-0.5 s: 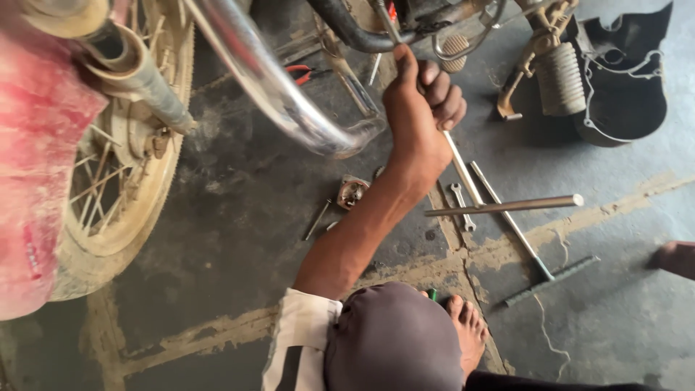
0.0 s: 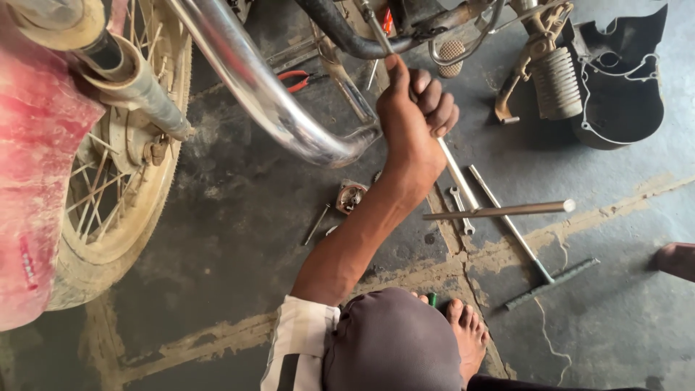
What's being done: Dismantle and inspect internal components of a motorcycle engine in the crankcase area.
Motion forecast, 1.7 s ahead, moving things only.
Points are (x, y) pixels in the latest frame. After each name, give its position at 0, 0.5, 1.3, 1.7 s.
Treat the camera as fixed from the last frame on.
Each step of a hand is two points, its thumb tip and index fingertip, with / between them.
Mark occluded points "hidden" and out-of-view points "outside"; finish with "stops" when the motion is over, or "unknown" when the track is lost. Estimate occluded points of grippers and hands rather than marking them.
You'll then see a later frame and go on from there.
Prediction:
left hand: (385, 54)/(417, 92) (397, 71)/(426, 109) (394, 53)/(422, 90) (401, 45)/(430, 84)

